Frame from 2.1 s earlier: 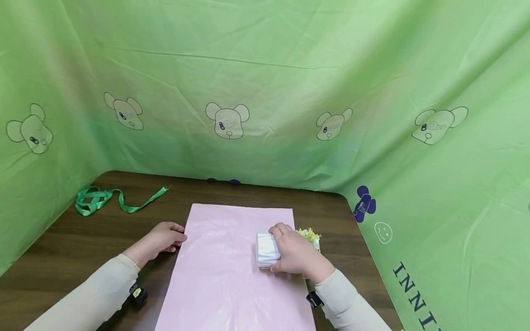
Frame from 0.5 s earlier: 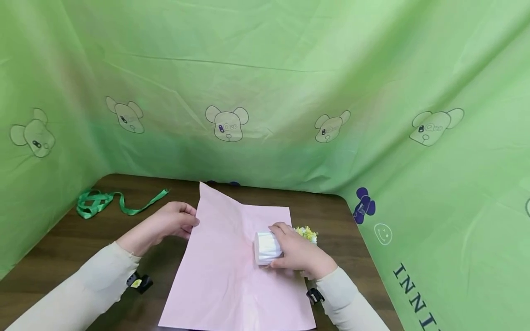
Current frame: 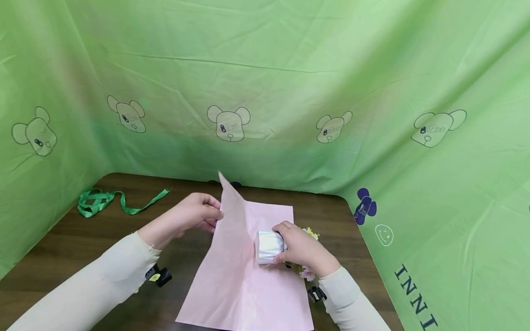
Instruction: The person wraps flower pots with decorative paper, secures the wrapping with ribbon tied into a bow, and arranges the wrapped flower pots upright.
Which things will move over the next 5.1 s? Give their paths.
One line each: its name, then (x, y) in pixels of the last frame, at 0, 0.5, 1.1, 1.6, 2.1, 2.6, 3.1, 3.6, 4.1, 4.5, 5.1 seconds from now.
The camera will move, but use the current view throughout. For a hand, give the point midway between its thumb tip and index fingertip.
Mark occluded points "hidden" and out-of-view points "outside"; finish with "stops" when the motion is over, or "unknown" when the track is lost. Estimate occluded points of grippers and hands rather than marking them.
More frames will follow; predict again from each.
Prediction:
pink wrapping paper: (245, 261) (258, 272) (268, 270) (268, 272) (267, 262) (273, 259) (277, 260) stops
white pot with flowers: (283, 248) (285, 250) (287, 251) (315, 259) (315, 259) (315, 259) (315, 259) (315, 259) (315, 259) (315, 259) (313, 245)
left hand: (227, 214) (262, 211) (285, 216) (287, 215) (291, 222) (276, 237) (279, 245) (276, 247) stops
right hand: (279, 247) (278, 249) (281, 250) (294, 211) (294, 219) (303, 223) (312, 231) (313, 237) (316, 249) (313, 269) (316, 283)

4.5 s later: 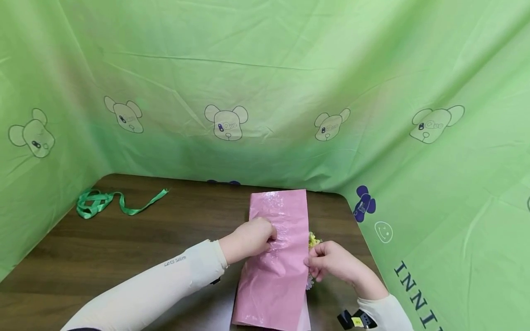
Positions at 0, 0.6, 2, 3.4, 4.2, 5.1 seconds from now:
white pot with flowers: (314, 248) (311, 243) (308, 252) (308, 258) hidden hidden
right hand: (312, 267) (315, 281) (301, 202) (268, 183) (296, 238) (298, 234)

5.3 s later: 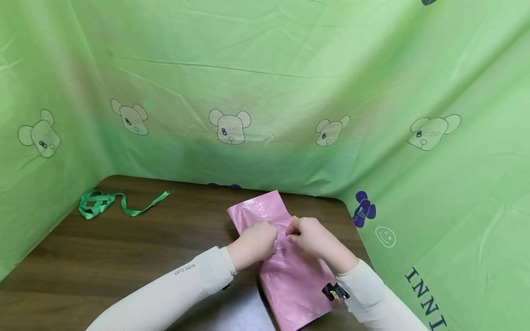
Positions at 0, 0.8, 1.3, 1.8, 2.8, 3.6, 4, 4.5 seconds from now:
pink wrapping paper: (284, 257) (280, 255) (271, 244) (268, 240) (266, 241) (257, 244) stops
white pot with flowers: (295, 218) (289, 216) (272, 209) (260, 208) (260, 209) stops
left hand: (276, 247) (271, 242) (271, 240) (269, 244) (262, 249) (253, 254) (254, 252) (235, 255)
right hand: (294, 240) (281, 244) (276, 240) (274, 238) (271, 240) (263, 246) (260, 247) (258, 249)

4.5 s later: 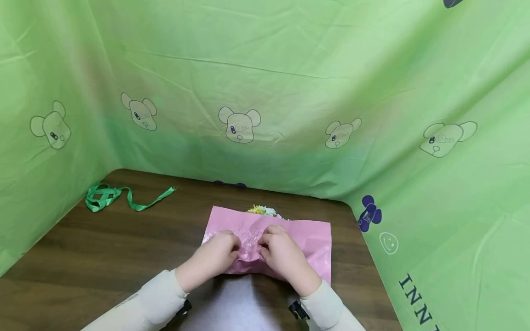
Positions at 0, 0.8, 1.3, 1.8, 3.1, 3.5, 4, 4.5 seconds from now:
left hand: (241, 255) (218, 248) (215, 253) (210, 256) (217, 246) stops

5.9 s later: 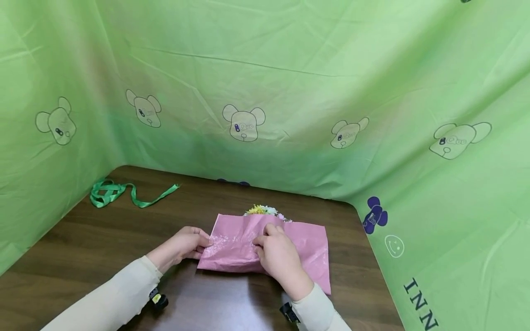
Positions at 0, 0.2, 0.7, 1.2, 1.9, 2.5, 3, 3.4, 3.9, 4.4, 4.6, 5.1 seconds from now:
pink wrapping paper: (260, 246) (261, 246) (262, 245) (263, 246) (263, 246) (263, 245) (263, 246) (262, 247) (262, 245) (267, 246) (269, 247) (276, 247)
left hand: (217, 245) (218, 244) (220, 241) (223, 237) (224, 238) (225, 234) (227, 234) (222, 238) (225, 238) (235, 236) (237, 234) (250, 232)

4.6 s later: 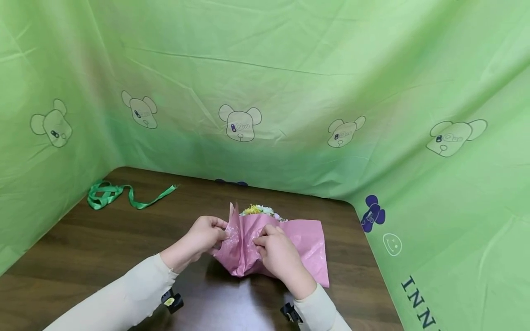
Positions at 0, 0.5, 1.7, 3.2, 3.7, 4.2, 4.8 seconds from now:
pink wrapping paper: (266, 246) (273, 246) (279, 250) (280, 255) stops
left hand: (234, 234) (246, 232) (264, 237) (270, 243) (269, 243) (263, 241) (269, 244)
right hand: (260, 245) (261, 246) (265, 248) (272, 237) (277, 241) (278, 241) (282, 244)

